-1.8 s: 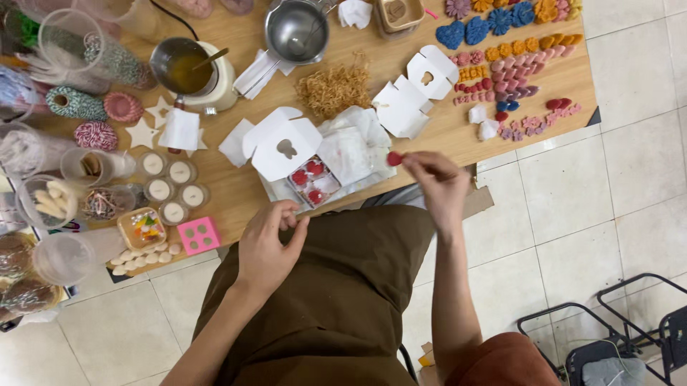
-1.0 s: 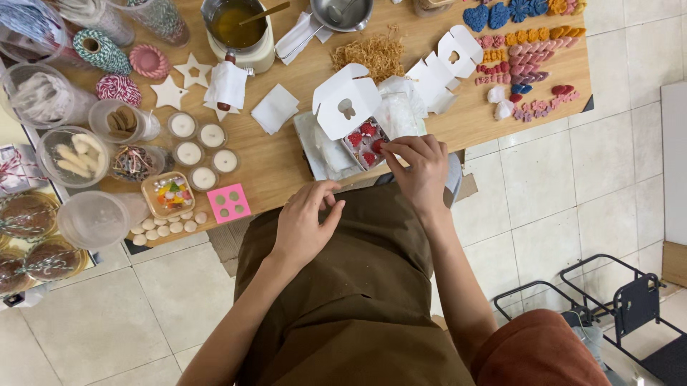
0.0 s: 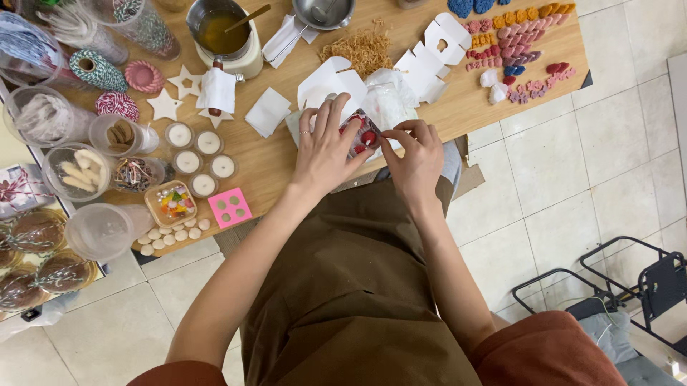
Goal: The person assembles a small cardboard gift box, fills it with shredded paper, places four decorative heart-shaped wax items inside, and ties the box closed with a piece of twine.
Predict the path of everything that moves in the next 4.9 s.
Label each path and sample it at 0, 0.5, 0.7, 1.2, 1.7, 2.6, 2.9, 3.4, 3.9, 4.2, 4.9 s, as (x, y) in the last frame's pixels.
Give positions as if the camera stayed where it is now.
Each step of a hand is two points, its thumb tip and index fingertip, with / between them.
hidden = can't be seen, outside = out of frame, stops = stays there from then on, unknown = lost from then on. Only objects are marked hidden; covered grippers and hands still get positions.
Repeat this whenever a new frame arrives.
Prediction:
left hand: (370, 152)/(355, 121) (360, 128)/(355, 121) (360, 125)/(354, 121) (359, 124)/(353, 120) (355, 126)/(350, 123) (356, 130)/(362, 120) (369, 140)/(360, 124) (373, 142)/(367, 133) (370, 143)/(365, 134) stops
right hand: (383, 139)/(385, 134) (379, 140)/(377, 129) (378, 141)/(370, 131) (376, 144)/(370, 133) (386, 142)/(379, 130) (381, 139)/(380, 133) (391, 138)/(396, 125) (389, 136)/(391, 130) (386, 137)/(387, 131) (380, 136)/(381, 131) (378, 134)/(381, 132)

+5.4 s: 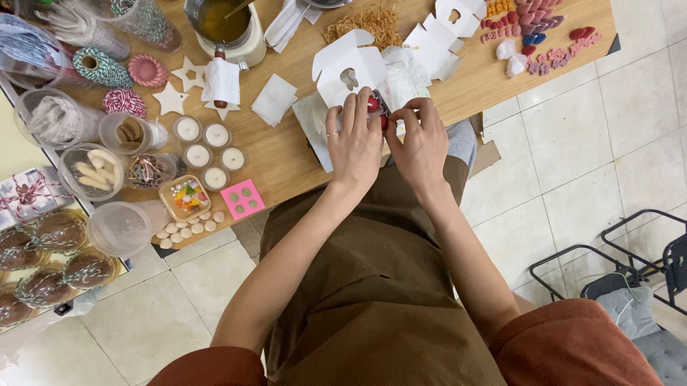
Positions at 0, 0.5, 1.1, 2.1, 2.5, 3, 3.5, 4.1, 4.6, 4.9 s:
small cardboard gift box with bunny window: (371, 114) (368, 117) (369, 117) (369, 116) (371, 117) (367, 121) (366, 119) (367, 122) (373, 128) (375, 127)
red wax heart: (383, 122) (381, 122) (381, 122) (381, 122) (384, 121) (376, 134) (372, 133) (372, 135) hidden hidden
left hand: (376, 131)/(371, 124) (356, 142)/(348, 116) (368, 113)/(366, 100) (367, 110)/(361, 106) (340, 136)/(330, 115) (352, 132)/(333, 103) (342, 111)/(332, 77) (355, 136)/(347, 91) (368, 159)/(345, 112) (366, 162)/(343, 115)
right hand: (391, 123)/(396, 118) (394, 120)/(400, 112) (380, 101)/(378, 93) (387, 105)/(392, 99) (392, 110)/(391, 103) (399, 112)/(413, 87) (408, 85)/(423, 53) (400, 108)/(394, 88) (398, 127)/(393, 102) (400, 127)/(391, 104)

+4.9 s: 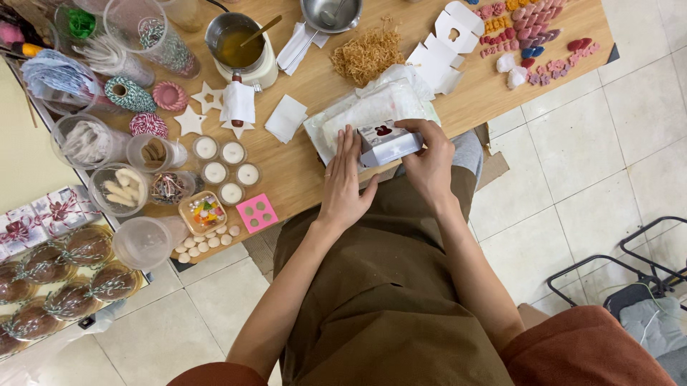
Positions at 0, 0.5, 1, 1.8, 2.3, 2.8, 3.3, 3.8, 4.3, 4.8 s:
small cardboard gift box with bunny window: (384, 143) (385, 140) (383, 125) (383, 131) (384, 128) (383, 128) (383, 130) (384, 128) (385, 129) (389, 132)
left hand: (376, 176)/(354, 133) (375, 182)/(369, 155) (386, 157)/(362, 133) (375, 161)/(367, 111) (386, 159)/(371, 110) (386, 160)/(373, 108) (388, 161)/(373, 110) (387, 155)/(376, 108) (385, 155)/(376, 111) (387, 161)/(375, 115)
right hand: (408, 142)/(399, 121) (412, 142)/(396, 116) (413, 123)/(393, 91) (422, 120)/(425, 104) (406, 100)/(408, 88) (416, 105)/(402, 91) (413, 110)/(398, 91) (413, 114)/(402, 93) (414, 117)/(408, 93) (415, 118)/(418, 102)

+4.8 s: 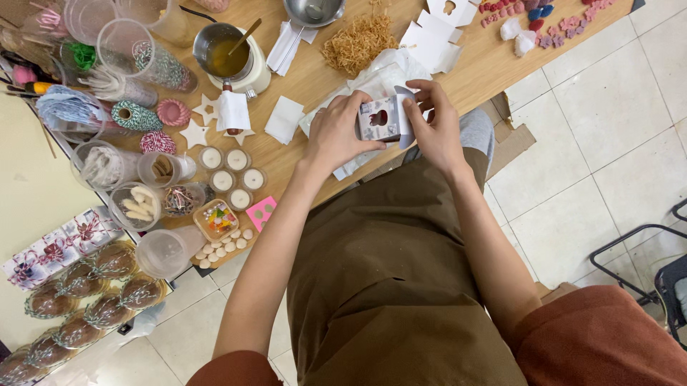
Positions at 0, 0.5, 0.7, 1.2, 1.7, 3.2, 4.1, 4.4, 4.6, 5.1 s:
left hand: (384, 149)/(367, 103) (387, 150)/(378, 102) (387, 150)/(380, 100) (389, 143)/(379, 93) (386, 146)/(379, 94) (379, 139)/(371, 91) (381, 138)/(375, 88) stops
right hand: (407, 101)/(410, 84) (408, 104)/(404, 95) (409, 103)/(404, 93) (413, 98)/(407, 85) (409, 105)/(408, 94) (384, 105)/(385, 92) (386, 118)/(388, 97) (398, 107)/(397, 90) (426, 93)/(419, 80) (407, 143)/(412, 72)

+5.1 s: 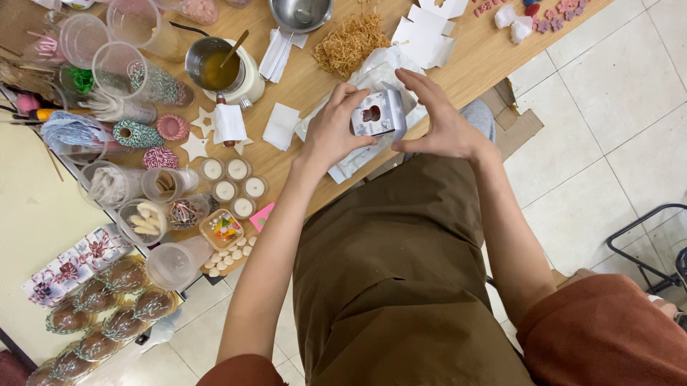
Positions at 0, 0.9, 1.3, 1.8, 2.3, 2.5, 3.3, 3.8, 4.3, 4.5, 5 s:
small cardboard gift box with bunny window: (378, 114) (380, 112) (381, 113) (382, 113) (383, 112) (382, 113) (384, 119) (389, 117) (361, 122) (352, 123) (356, 120)
left hand: (374, 146)/(366, 92) (374, 144)/(368, 91) (373, 145)/(368, 91) (373, 147)/(367, 89) (373, 144)/(367, 89) (374, 144)/(368, 90) (376, 145)/(375, 95) (389, 146)/(382, 95) (356, 146)/(362, 97) (347, 152)/(349, 77) (369, 139)/(327, 89)
right hand: (399, 144)/(398, 73) (405, 136)/(390, 87) (409, 130)/(392, 86) (407, 131)/(392, 89) (397, 135)/(391, 82) (394, 136)/(392, 82) (415, 101)/(394, 78) (416, 88)/(390, 77) (394, 104)/(389, 84) (383, 122)/(378, 93) (357, 136)/(349, 118)

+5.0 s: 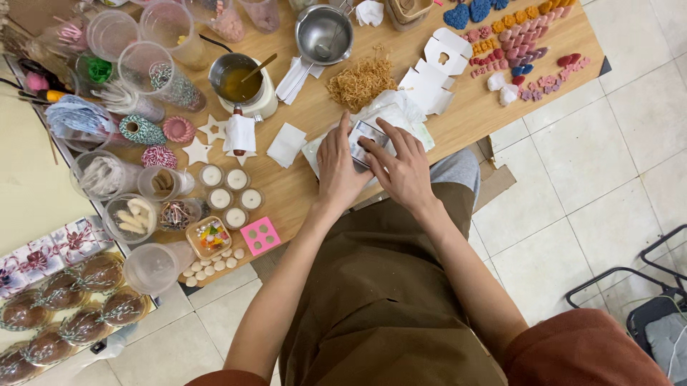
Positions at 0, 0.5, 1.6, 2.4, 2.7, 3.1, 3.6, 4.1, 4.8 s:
small cardboard gift box with bunny window: (367, 143) (364, 140) (370, 143) (371, 142) (367, 144) (362, 148) (361, 150) (358, 151) (331, 174)
left hand: (376, 163)/(344, 112) (369, 161)/(351, 113) (387, 167)/(357, 115) (382, 165)/(361, 113) (373, 169)/(352, 111) (363, 172)/(356, 120) (361, 174)/(357, 122) (361, 173)/(358, 119) (255, 155)/(248, 157)
right hand: (367, 157)/(362, 140) (364, 161)/(367, 136) (368, 138)/(373, 123) (370, 139)/(375, 120) (389, 146)/(384, 118) (370, 169)/(369, 152) (368, 175)/(369, 153) (368, 172)/(370, 151) (303, 164)/(317, 163)

